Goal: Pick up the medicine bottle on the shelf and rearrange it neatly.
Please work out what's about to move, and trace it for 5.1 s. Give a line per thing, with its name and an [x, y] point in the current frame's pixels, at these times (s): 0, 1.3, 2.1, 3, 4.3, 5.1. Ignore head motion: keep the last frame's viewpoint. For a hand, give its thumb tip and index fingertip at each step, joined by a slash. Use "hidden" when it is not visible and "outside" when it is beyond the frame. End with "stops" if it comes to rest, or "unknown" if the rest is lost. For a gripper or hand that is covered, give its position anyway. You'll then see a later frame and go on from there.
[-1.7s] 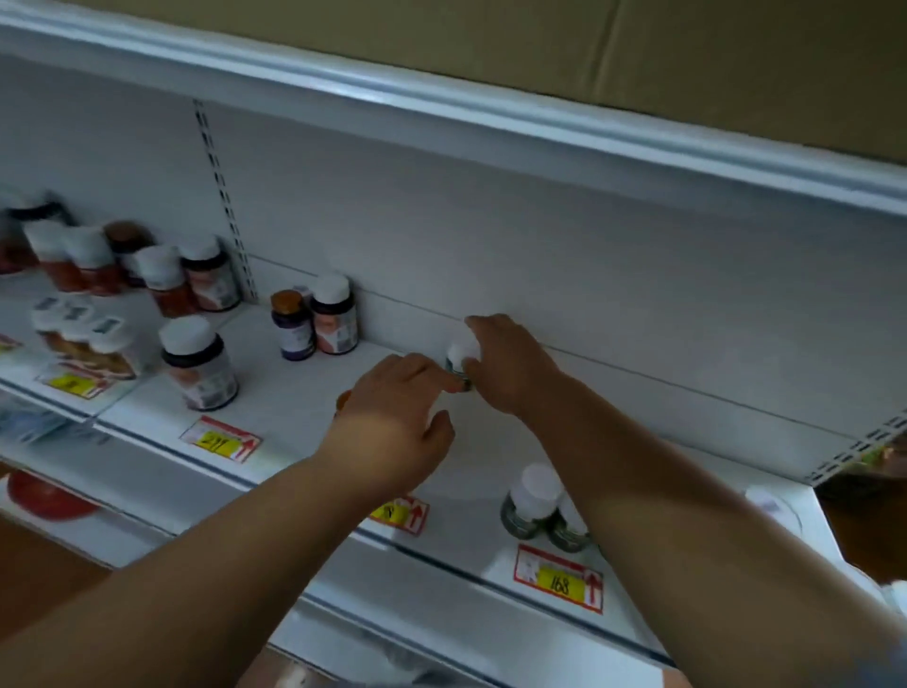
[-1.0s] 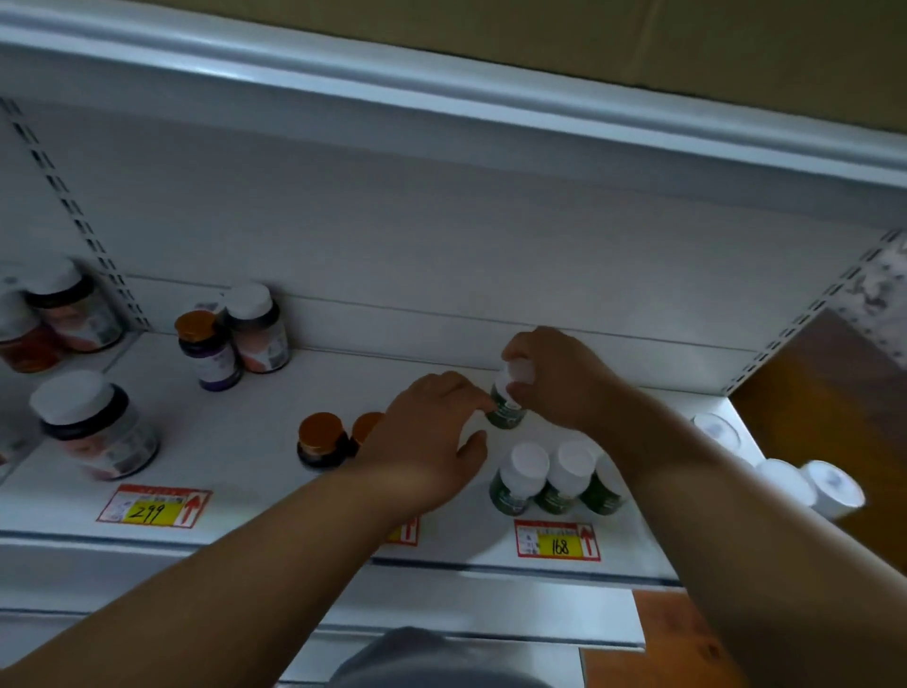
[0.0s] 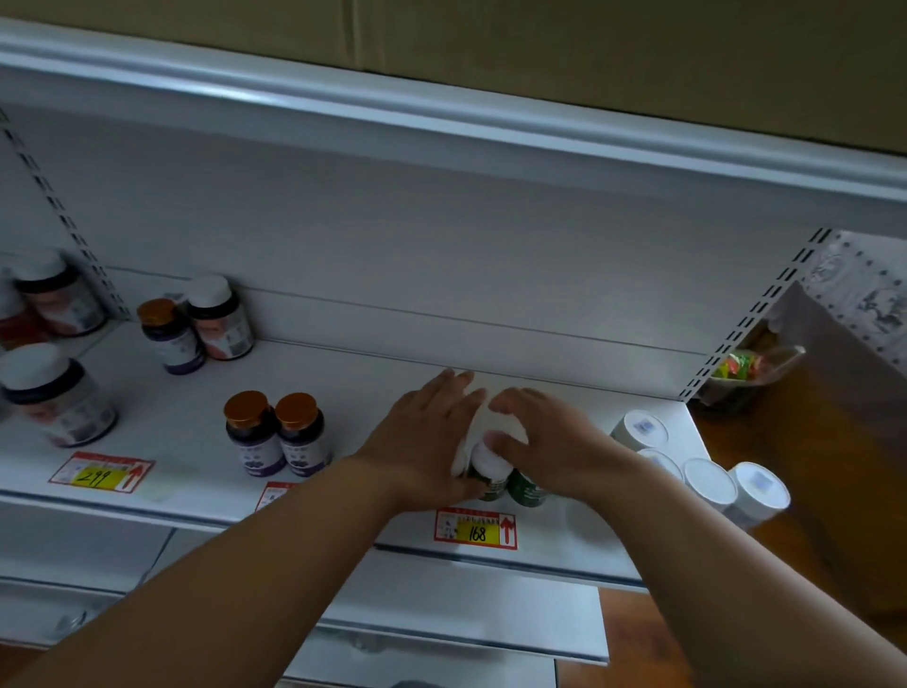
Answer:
dark jar with pink label and white cap: [220, 318] [220, 318] [152, 327] [128, 402] [107, 401] [107, 401]
purple bottle with orange cap: [172, 336] [172, 336] [172, 336] [172, 336] [130, 319] [68, 340]
left hand: [490, 481]/[482, 381] [188, 376]/[181, 314] [81, 342]/[111, 301] [53, 407]/[101, 348] [32, 316]/[58, 284] outside/[53, 356]
right hand: [485, 434]/[487, 399] [198, 328]/[212, 304] [96, 257]/[153, 276] [84, 388]/[115, 339] [104, 288]/[113, 281] outside

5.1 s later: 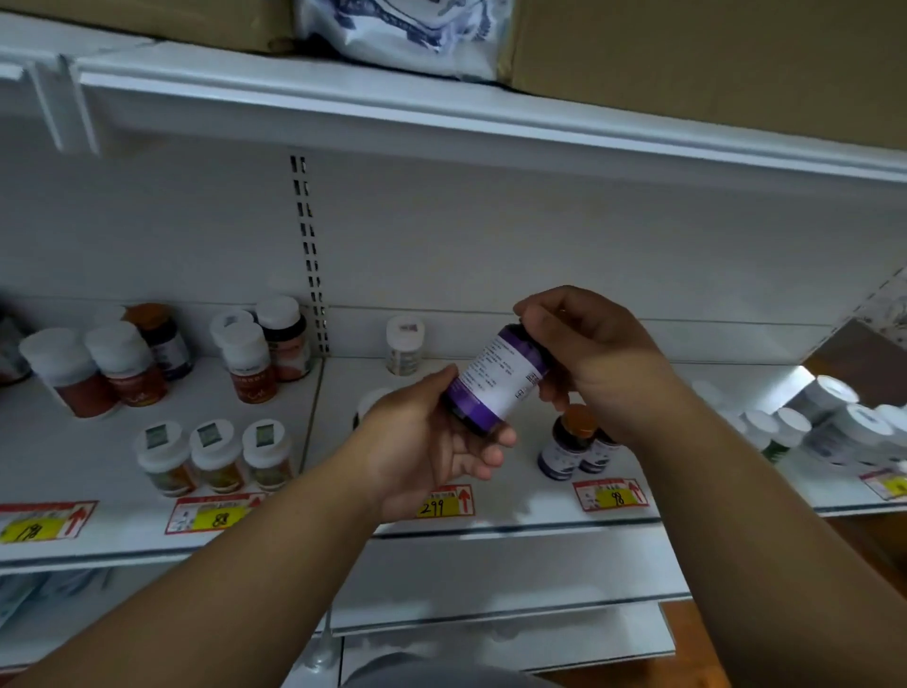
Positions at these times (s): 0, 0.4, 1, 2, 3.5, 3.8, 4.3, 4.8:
purple bottle with orange cap: [497, 379] [670, 422] [640, 445] hidden hidden hidden hidden hidden
white bottle with gold-marked label: [405, 345] [405, 345] [405, 345] [399, 355] [128, 559] outside outside outside
left hand: [458, 367]/[508, 395] [650, 411]/[672, 432] [633, 442]/[608, 407] [398, 361]/[386, 336] [152, 652]/[101, 574] outside outside outside
right hand: [526, 308]/[514, 318] [719, 370]/[703, 363] [651, 430]/[640, 409] [407, 342]/[403, 323] [66, 585]/[45, 542] unknown

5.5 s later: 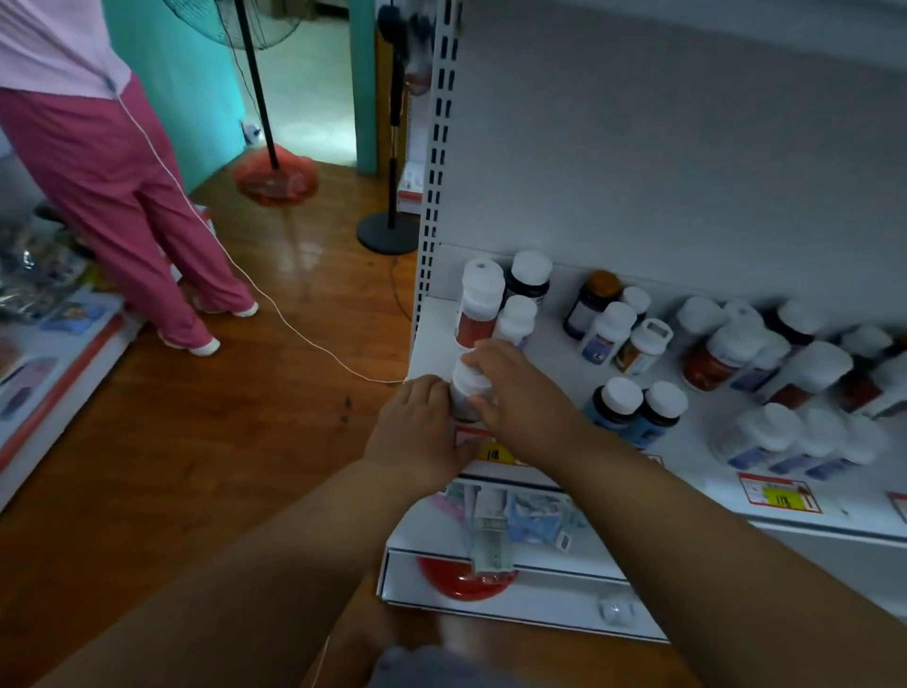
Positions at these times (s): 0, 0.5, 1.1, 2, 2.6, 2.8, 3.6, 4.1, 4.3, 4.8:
red-label bottle with white cap: outside outside outside outside outside [906, 458] hidden hidden hidden hidden
left hand: [486, 435]/[455, 396] [676, 492]/[651, 446] outside outside outside outside outside outside outside outside
right hand: [474, 399]/[464, 359] [749, 458]/[756, 413] outside outside outside outside outside outside outside outside

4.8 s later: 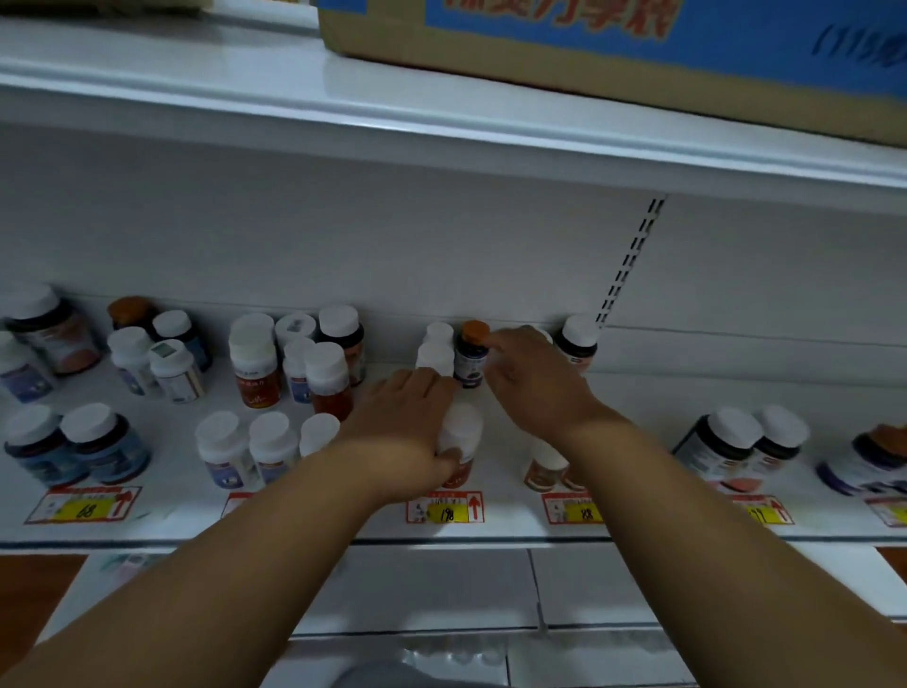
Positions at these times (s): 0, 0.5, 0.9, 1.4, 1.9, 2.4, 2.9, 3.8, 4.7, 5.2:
red-label bottle with white cap: [435, 360] [445, 355] [490, 393] [485, 437] [488, 441] stops
white bottle with blue logo: [529, 350] [529, 350] [529, 350] [529, 350] [529, 350] [524, 355] [522, 365] [493, 400] [303, 487] [652, 567]
left hand: [461, 448]/[458, 379] [468, 445]/[451, 382] [464, 446]/[439, 402] [459, 452]/[436, 403] [466, 448]/[438, 400] [530, 392]/[490, 349] [531, 380]/[504, 356] [511, 459]/[503, 419] [289, 579]/[260, 488] outside/[615, 543]
right hand: [487, 362]/[479, 340] [445, 368]/[442, 330] [486, 380]/[502, 364] [474, 424]/[478, 389] [482, 434]/[489, 394] [534, 360]/[534, 340] [543, 365]/[529, 343] [518, 371]/[494, 349] [275, 488]/[273, 449] [687, 572]/[680, 532]

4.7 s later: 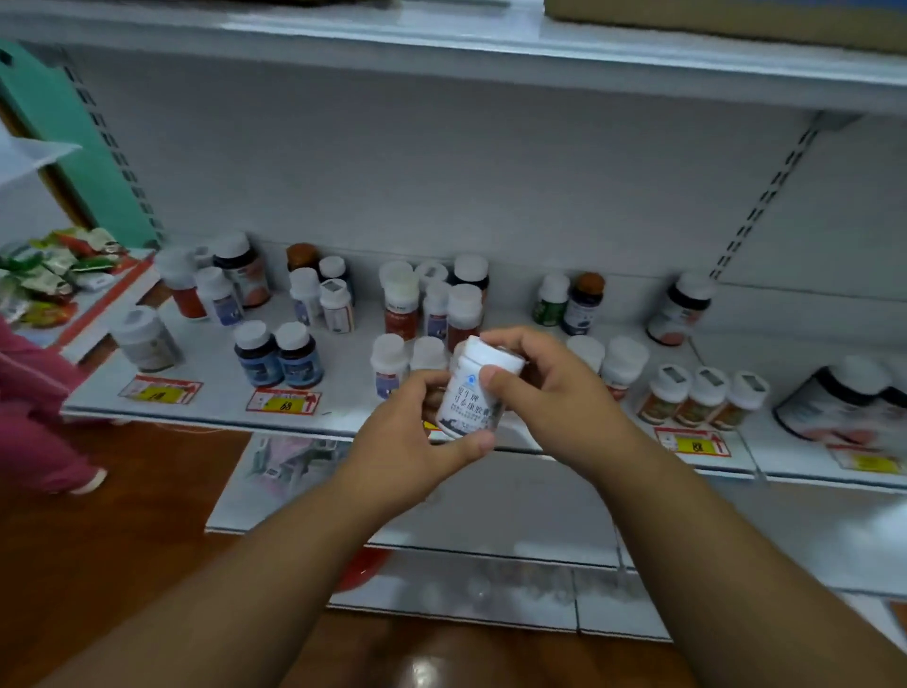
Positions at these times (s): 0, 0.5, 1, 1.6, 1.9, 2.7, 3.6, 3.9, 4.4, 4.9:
white bottle with blue logo: [476, 387] [815, 476] outside outside outside outside outside hidden hidden hidden
left hand: [496, 436]/[462, 374] [788, 540]/[759, 442] outside outside outside outside outside outside outside [855, 370]/[789, 335]
right hand: [486, 369]/[480, 342] [841, 454]/[832, 426] outside outside outside outside outside outside outside [733, 307]/[731, 307]

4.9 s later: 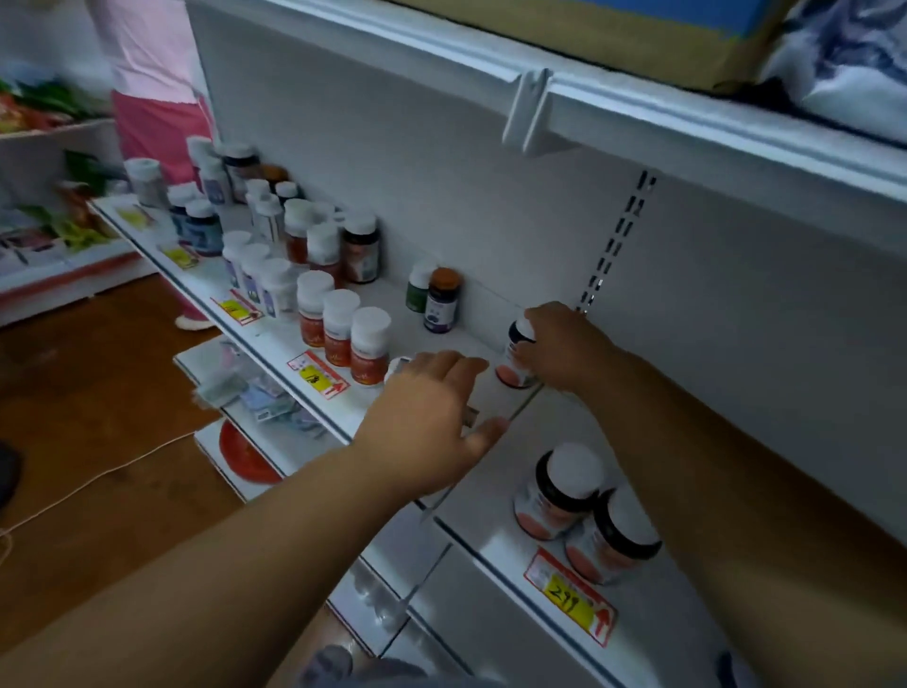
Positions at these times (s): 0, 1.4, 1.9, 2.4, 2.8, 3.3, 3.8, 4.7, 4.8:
dark jar with pink label and white cap: [519, 353] [750, 531] [666, 581] [697, 573] stops
purple bottle with orange cap: [442, 301] [442, 301] [442, 301] [442, 301] [443, 304] [458, 294] [707, 582] [843, 591] [814, 587]
left hand: [503, 421]/[483, 363] [637, 575]/[677, 476] [636, 558]/[664, 475] [481, 387]/[484, 348] [367, 279]/[384, 249] [400, 279]/[427, 242] [656, 631]/[683, 575] [792, 678]/[832, 681] [797, 680]/[834, 685]
right hand: [520, 344]/[528, 346] [755, 511]/[790, 452] [675, 570]/[692, 505] [510, 370]/[513, 345] [424, 285]/[432, 283] [446, 242]/[468, 237] [742, 566]/[789, 542] [897, 611]/[897, 567] [862, 626]/[858, 594]

